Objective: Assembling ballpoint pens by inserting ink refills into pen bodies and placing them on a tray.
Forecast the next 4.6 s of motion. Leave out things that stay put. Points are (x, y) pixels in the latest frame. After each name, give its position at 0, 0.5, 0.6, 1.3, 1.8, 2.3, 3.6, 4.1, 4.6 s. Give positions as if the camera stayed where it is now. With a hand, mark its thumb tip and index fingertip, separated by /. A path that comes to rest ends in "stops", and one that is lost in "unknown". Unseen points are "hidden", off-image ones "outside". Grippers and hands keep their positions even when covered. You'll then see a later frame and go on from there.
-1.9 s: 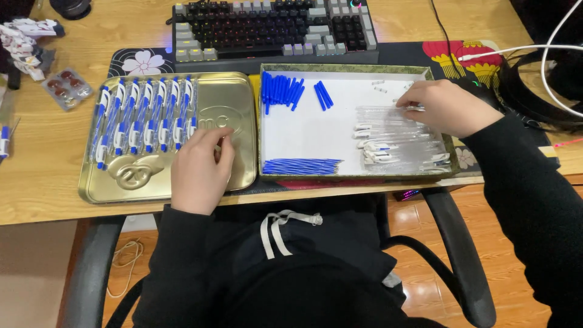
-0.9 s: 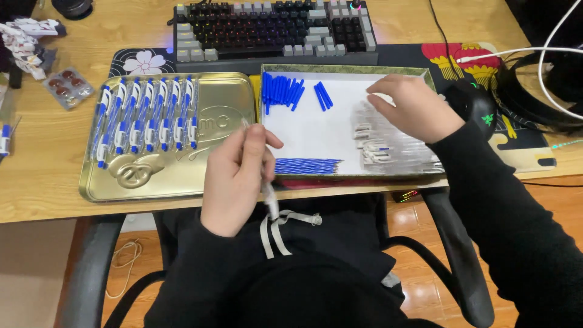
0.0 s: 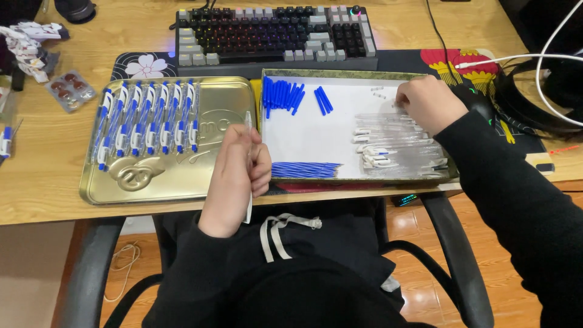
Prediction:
clear pen barrel with white clip: (249, 168) (269, 132) (280, 128) (258, 154) (276, 154) (279, 150) (243, 135) (238, 147) (223, 138)
small metal spring: hidden hidden hidden (353, 95) (305, 127) (304, 127) hidden hidden hidden
blue striped ink refill: hidden hidden hidden hidden hidden hidden (304, 169) (304, 145) (285, 132)
left hand: (247, 139)/(258, 141) (270, 142)/(272, 100) (277, 141)/(282, 110) (253, 139)/(258, 140) (288, 152)/(296, 131) (287, 153)/(295, 132) (249, 131)/(249, 114) (258, 137)/(259, 132) (245, 129)/(252, 128)
right hand: (405, 103)/(399, 103) (406, 82)/(397, 77) (404, 75)/(395, 65) (351, 99)/(345, 82) (311, 130)/(304, 121) (309, 130)/(304, 120) (295, 166)/(298, 162) (295, 147)/(295, 144) (300, 135)/(289, 137)

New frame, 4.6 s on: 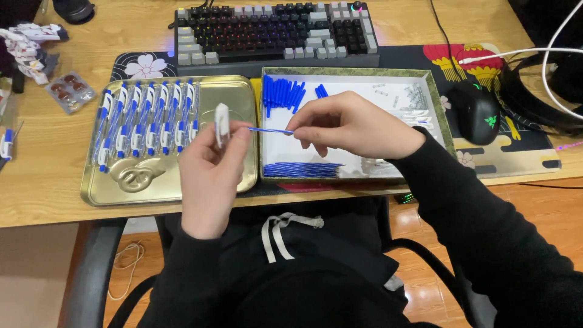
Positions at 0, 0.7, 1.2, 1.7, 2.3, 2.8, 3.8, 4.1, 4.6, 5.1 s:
clear pen barrel with white clip: (221, 139) (260, 155) (239, 144) (229, 140) (228, 139) (232, 139) (244, 151) (246, 151) (240, 152) (240, 153)
blue striped ink refill: (284, 132) (312, 79) (247, 121) hidden hidden hidden hidden hidden hidden hidden
blue plastic pen plunger: hidden hidden hidden hidden hidden (291, 85) (272, 87) (268, 107) (262, 108) (269, 117)
left hand: (243, 129)/(250, 128) (277, 147)/(281, 130) (247, 130)/(254, 136) (238, 128)/(249, 127) (239, 127)/(250, 127) (242, 128)/(253, 127) (257, 136)/(264, 134) (259, 135)/(267, 121) (253, 133)/(262, 129) (257, 136)/(264, 133)
right hand: (299, 135)/(288, 137) (294, 103)/(304, 88) (275, 106)/(257, 90) (275, 109)/(268, 93) (281, 105)/(279, 88) (286, 83)/(281, 79) (273, 105)/(272, 106) (267, 119)/(267, 100) (262, 113)/(255, 107) (265, 124)/(257, 126)

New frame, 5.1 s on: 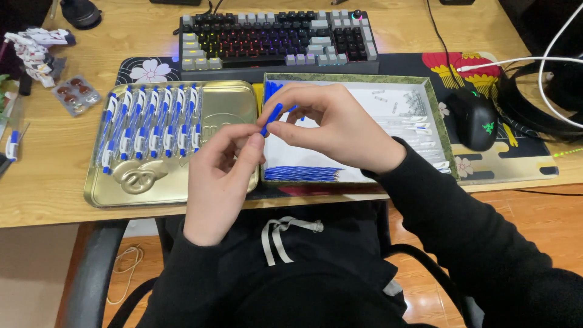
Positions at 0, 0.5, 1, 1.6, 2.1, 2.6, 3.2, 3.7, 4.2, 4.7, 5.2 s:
clear pen barrel with white clip: (242, 155) (242, 159) (238, 153) (290, 161) (287, 154) (263, 130) (230, 131) (215, 122) (203, 117) stops
blue plastic pen plunger: (271, 119) (270, 127) (295, 138) (317, 148) (317, 131) (290, 109) (247, 107) (215, 87) (202, 81) stops
left hand: (259, 138)/(266, 136) (263, 140)/(268, 135) (255, 136)/(260, 133) (296, 162)/(307, 151) (295, 152)/(300, 143) (277, 128)/(280, 118) (243, 122)/(243, 121) (224, 114)/(224, 113) (206, 103)/(207, 99) (258, 111)/(265, 102) (272, 120)/(279, 110)
right hand: (267, 127)/(260, 128) (275, 114)/(279, 109) (267, 139)/(247, 129) (294, 150)/(276, 97) (316, 135)/(288, 92) (294, 123)/(282, 74) (311, 108)/(300, 89) (349, 110)/(344, 110) (364, 119)/(360, 116) (371, 125)/(368, 117) (371, 116)/(372, 114)

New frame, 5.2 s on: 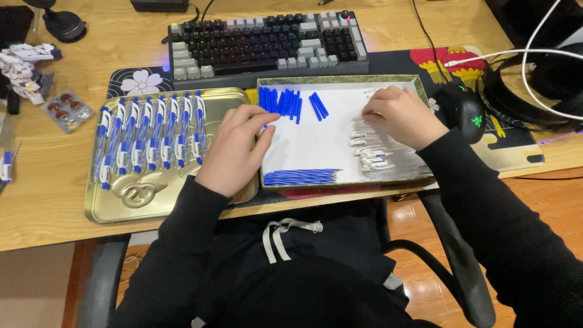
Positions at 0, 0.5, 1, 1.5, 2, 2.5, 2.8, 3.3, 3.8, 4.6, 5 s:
clear pen barrel with white clip: (387, 117) (339, 112) (270, 124) (275, 139) (290, 163) (273, 162) (278, 170) (262, 151) (264, 151) (259, 158) (252, 157)
small metal spring: hidden hidden hidden hidden (343, 105) (295, 142) (306, 150) hidden hidden hidden hidden
blue striped ink refill: hidden hidden hidden hidden hidden hidden hidden hidden (306, 172) (307, 140) (308, 146)
left hand: (270, 129)/(277, 119) (325, 137)/(328, 125) (267, 136)/(262, 123) (259, 135)/(269, 131) (304, 158)/(312, 138) (291, 156)/(289, 145) (302, 166)/(301, 155) (274, 143)/(277, 134) (277, 144)/(281, 133) (278, 148)/(285, 138) (275, 146)/(274, 133)
right hand: (366, 117)/(367, 114) (358, 94)/(353, 91) (402, 101)/(401, 96) (402, 89)/(404, 96) (345, 111)/(338, 103) (302, 143)/(291, 141) (306, 152)/(302, 151) (308, 162)/(311, 152) (309, 175)/(311, 169) (314, 144)/(310, 144) (316, 148)/(310, 146)

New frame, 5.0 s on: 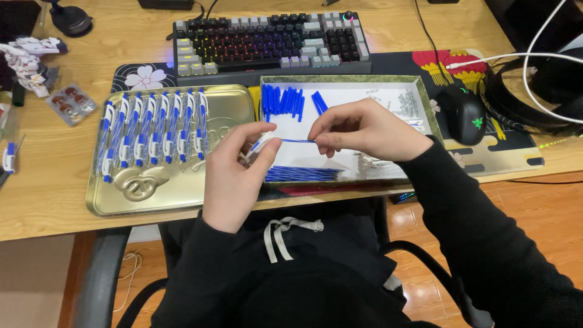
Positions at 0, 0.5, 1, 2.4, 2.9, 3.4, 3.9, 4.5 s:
clear pen barrel with white clip: (252, 151) (240, 162) (252, 170) (271, 158) (260, 148) (262, 150) (248, 146) (247, 147)
blue striped ink refill: (308, 141) (300, 138) (301, 146) (331, 106) (276, 132) hidden hidden hidden
left hand: (275, 141)/(275, 128) (258, 130)/(270, 134) (259, 133)/(282, 134) (289, 145)/(294, 140) (269, 135)/(279, 130) (276, 139)/(283, 132) (253, 129)/(268, 128) (254, 128)/(268, 128)
right hand: (316, 143)/(310, 142) (315, 141)/(307, 141) (311, 151)/(303, 146) (307, 127)/(302, 127) (341, 144)/(345, 136) (357, 149)/(366, 146) (307, 132)/(305, 113) (314, 113)/(313, 102)

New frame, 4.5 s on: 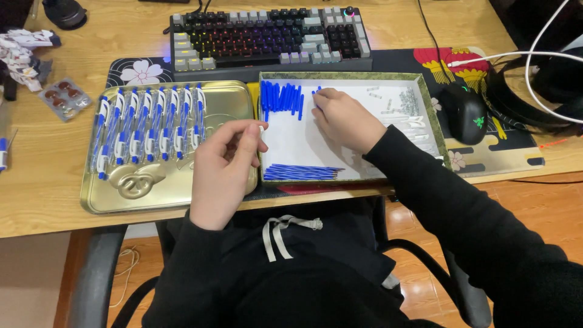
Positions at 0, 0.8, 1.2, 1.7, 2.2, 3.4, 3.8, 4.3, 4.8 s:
clear pen barrel with white clip: (246, 146) (253, 150) (256, 150) (262, 155) (261, 159) (273, 155) (288, 157) (308, 188) (297, 169)
blue plastic pen plunger: (325, 98) (331, 100) (321, 87) (291, 130) (301, 131) (287, 132) (303, 135) (333, 146) (298, 138)
left hand: (253, 126)/(267, 126) (261, 131)/(273, 132) (267, 136)/(279, 136) (280, 144)/(284, 141) (280, 145)/(286, 143) (281, 139)/(287, 137) (290, 140)/(293, 138) (323, 166)/(330, 139) (307, 160)/(301, 142)
right hand: (313, 110)/(313, 99) (332, 103)/(329, 96) (324, 95)/(317, 81) (290, 138)/(285, 132) (292, 145)/(289, 139) (291, 136)/(270, 126) (298, 150)/(278, 124) (359, 116)/(340, 101) (352, 119)/(338, 108)

